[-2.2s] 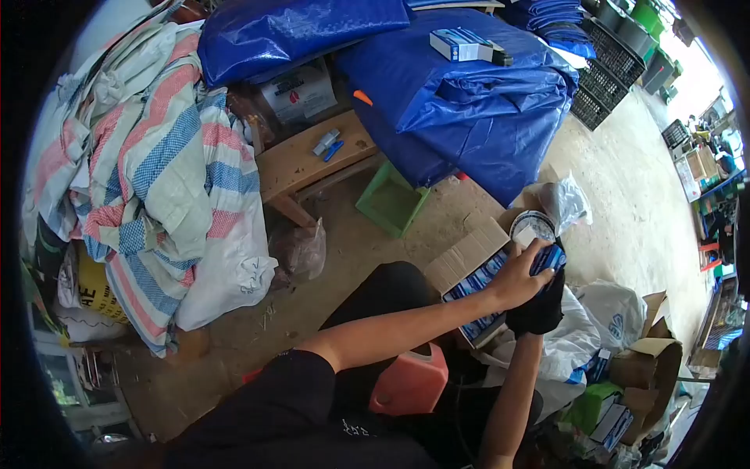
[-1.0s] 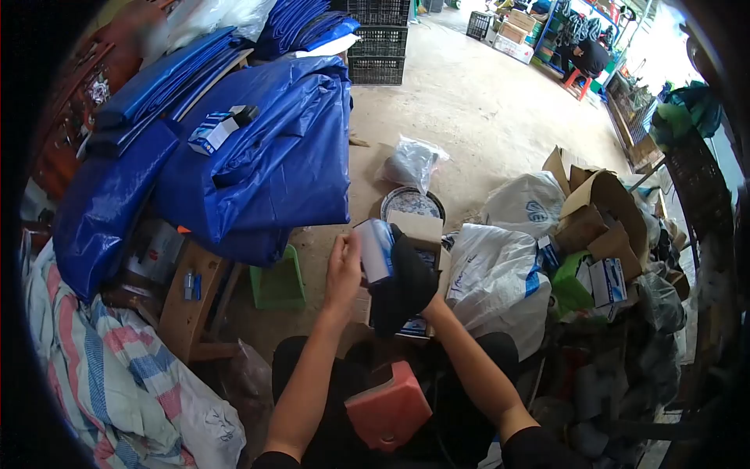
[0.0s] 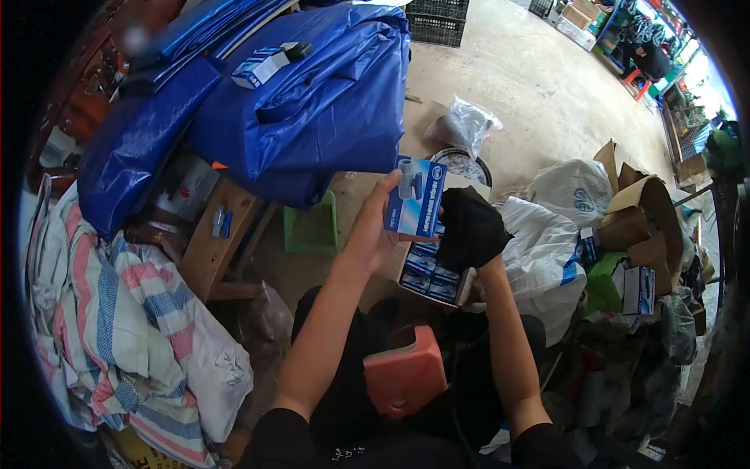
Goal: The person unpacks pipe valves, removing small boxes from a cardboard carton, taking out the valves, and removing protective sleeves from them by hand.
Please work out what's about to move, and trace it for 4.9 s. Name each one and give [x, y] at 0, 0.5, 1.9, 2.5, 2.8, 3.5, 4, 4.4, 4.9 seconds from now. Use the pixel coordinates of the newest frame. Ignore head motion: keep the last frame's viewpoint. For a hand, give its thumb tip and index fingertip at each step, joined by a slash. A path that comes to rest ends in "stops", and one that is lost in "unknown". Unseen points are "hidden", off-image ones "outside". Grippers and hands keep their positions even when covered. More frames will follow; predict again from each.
black cloth: [471, 230] [479, 225] [407, 250] hidden hidden hidden [357, 215] [371, 223] [340, 120]
small blue valve box: [415, 197] [443, 233] [421, 214] [397, 196] [408, 205] [430, 185] [365, 155] [402, 161] [258, 40]
gray valve with blue handle: hidden hidden hidden hidden hidden [444, 203] [461, 191] [451, 188] [443, 197]
left hand: [396, 174]/[425, 182] [438, 207]/[448, 213] [427, 194]/[422, 214] [382, 166]/[415, 182] [402, 173]/[414, 201] [386, 167]/[395, 199] [314, 165]/[342, 164] [363, 146]/[382, 165] [310, 106]/[334, 104]
right hand: [448, 233]/[451, 212] [454, 215]/[456, 191] [443, 228]/[443, 188] [448, 216]/[439, 201] [430, 218]/[432, 207] [454, 203]/[448, 204] [481, 195]/[472, 196] [469, 193]/[459, 202] [462, 192]/[446, 196]

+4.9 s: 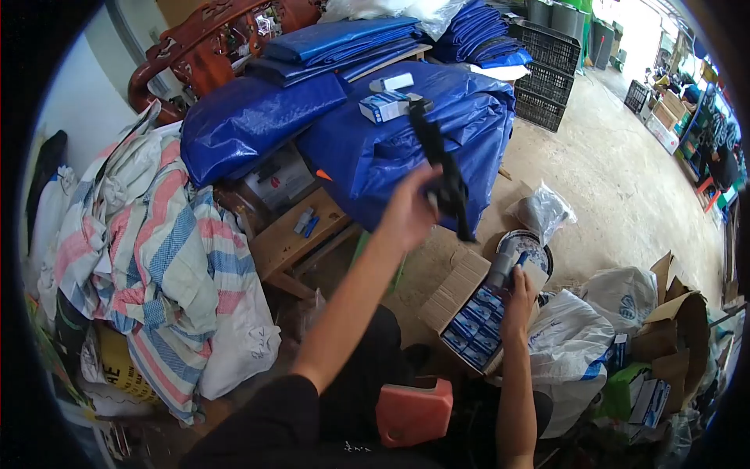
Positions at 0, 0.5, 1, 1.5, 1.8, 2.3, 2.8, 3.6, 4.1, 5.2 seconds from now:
black cloth: [446, 182] [483, 293] [489, 306] [496, 300] [481, 312] [469, 278] [553, 304] [513, 282] [524, 281] [519, 283]
gray valve with blue handle: [505, 269] [518, 269] [544, 270] [551, 272] [550, 271] [553, 273] [579, 301] [528, 295] [547, 293] [545, 287]
left hand: [428, 163]/[446, 167] [474, 254]/[471, 236] [497, 303]/[488, 272] [491, 290]/[485, 302] [467, 252]/[486, 257] [484, 263]/[495, 254] [567, 305]/[570, 301] [520, 282]/[522, 281] [530, 288]/[529, 281] [525, 270]/[534, 279]
right hand: [521, 269]/[508, 269] [526, 281]/[509, 269] [555, 278]/[539, 266] [562, 282]/[546, 270] [560, 282]/[544, 270] [566, 283]/[555, 276] [578, 305]/[578, 301] [552, 292]/[542, 290] [569, 293]/[565, 290] [554, 293]/[555, 298]

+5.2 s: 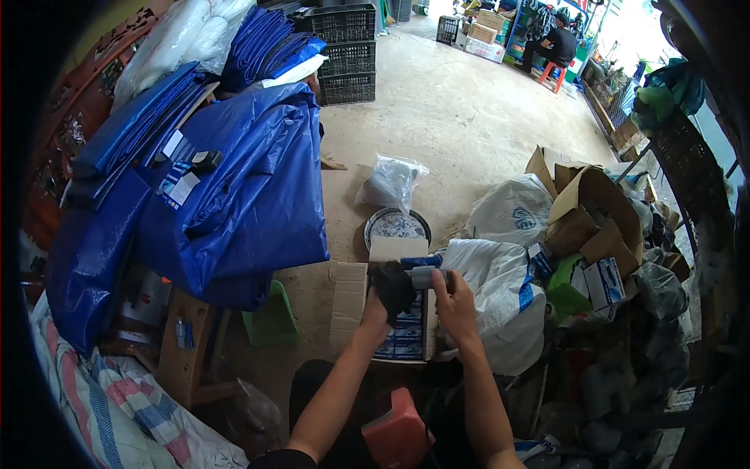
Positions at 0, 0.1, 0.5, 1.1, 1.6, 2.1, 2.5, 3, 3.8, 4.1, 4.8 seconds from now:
black cloth: [393, 287] [392, 290] [388, 288] [403, 290] [404, 300] [396, 291] [407, 298] [404, 296] [400, 294] [410, 296] [407, 299]
left hand: [390, 273]/[406, 273] [386, 270]/[405, 271] [377, 270]/[401, 274] [407, 285]/[413, 280] [405, 282]/[413, 272] [395, 277]/[400, 270] [407, 312]/[405, 302] [403, 291]/[408, 288] [393, 285]/[398, 281] [405, 293]/[411, 280] [394, 284]/[391, 283]
right hand: [434, 277]/[440, 277] [430, 286]/[436, 264] [447, 271]/[443, 269] [451, 269]/[449, 262] [442, 266]/[438, 263] [440, 267]/[441, 260] [422, 279]/[430, 272] [425, 277]/[428, 277] [414, 282]/[422, 267] [430, 272]/[431, 261] [435, 272]/[435, 275]

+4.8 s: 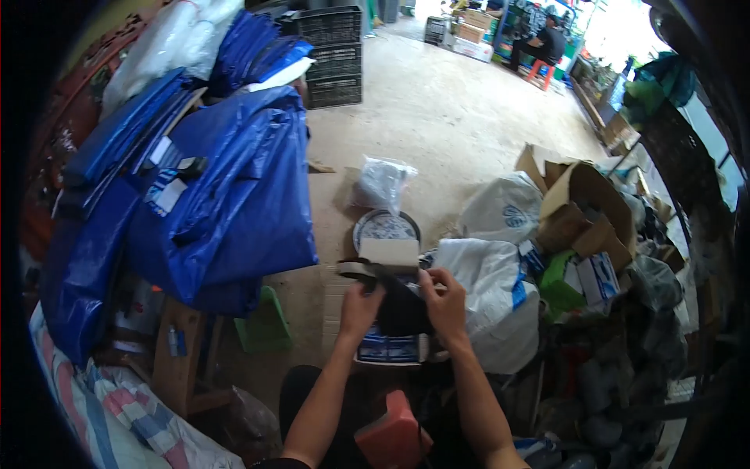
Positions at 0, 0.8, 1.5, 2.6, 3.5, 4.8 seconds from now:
black cloth: [397, 301] [388, 301] [392, 295] [396, 283] [380, 305] [380, 305]
gray valve with blue handle: [418, 284] [407, 282] [422, 278] [402, 257] [364, 276] [322, 269]
left hand: [383, 286]/[380, 286] [366, 282]/[377, 291] [377, 284]/[376, 285] [386, 288]/[386, 284] [352, 262]/[367, 285] [289, 271]/[306, 280]
right hand: [424, 273]/[424, 276] [405, 289]/[408, 270] [418, 275]/[423, 265] [399, 290]/[406, 275] [380, 300]/[394, 283] [382, 290]/[385, 289]

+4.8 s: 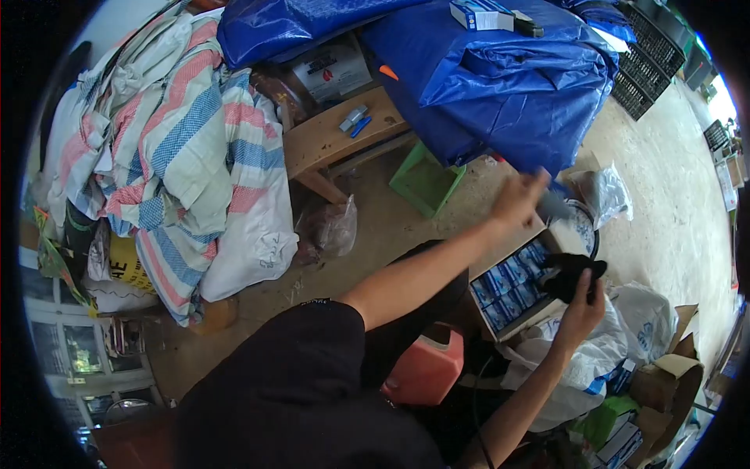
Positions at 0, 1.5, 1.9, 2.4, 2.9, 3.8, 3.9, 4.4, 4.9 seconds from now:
black cloth: [571, 277] [599, 306] [583, 292] [578, 254] [585, 254] [572, 279] [574, 279] [566, 279] [566, 280]
gray valve with blue handle: [554, 202] [353, 120] stops
small blue valve box: hidden hidden hidden hidden [561, 284] [670, 296] [670, 298] [658, 299] [670, 281]
left hand: [548, 175]/[543, 195] [602, 299]/[593, 301] [599, 263]/[597, 273] [580, 233]/[596, 244] [603, 221]/[600, 229] [617, 279]/[607, 279] [619, 282]/[609, 281] [612, 280]/[601, 277] [616, 252]/[608, 266]
right hand: [588, 271]/[584, 271] [610, 304]/[613, 299] [607, 304]/[602, 299] [492, 295]/[516, 286] [533, 289]/[538, 303] [611, 305]/[614, 292] [608, 306]/[614, 292] [603, 311]/[614, 291] [618, 305]/[625, 295]

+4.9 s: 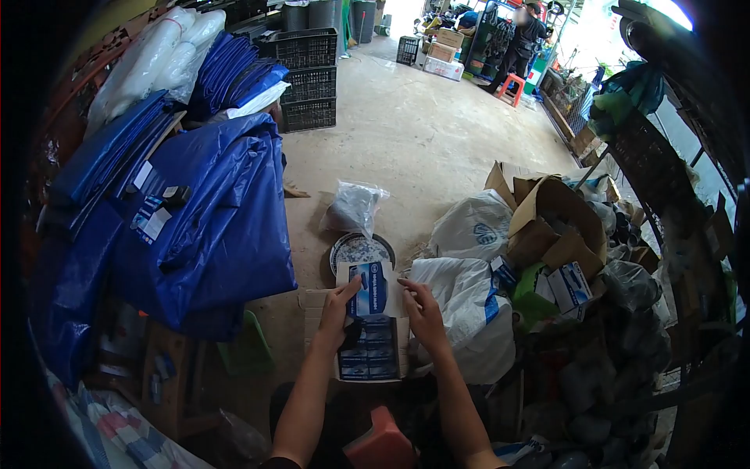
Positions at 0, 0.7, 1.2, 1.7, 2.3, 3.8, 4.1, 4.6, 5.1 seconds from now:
black cloth: [350, 334] [351, 344] [340, 351] [346, 346] [311, 305] [412, 367] [441, 369] [460, 403] [426, 409]
small blue valve box: [367, 288] [339, 309] [343, 325] [346, 319] [281, 279] [89, 246] stops
gray valve with blue handle: hidden hidden hidden hidden [424, 276] [419, 301] [468, 310] [467, 305] [473, 308]
left hand: [357, 278]/[367, 288] [365, 281]/[369, 284] [382, 298]/[379, 285] [377, 292]/[374, 286] [285, 268]/[299, 258] [398, 322]/[413, 322] [457, 367]/[465, 362] [455, 397]/[461, 385] [398, 385]/[413, 370]
right hand: [404, 295]/[403, 282] [398, 292]/[396, 288] [398, 306]/[395, 303] [404, 293]/[401, 294] [439, 279]/[432, 278] [437, 314]/[434, 311] [486, 318]/[482, 309] [485, 313]/[482, 304] [494, 314]/[476, 323]

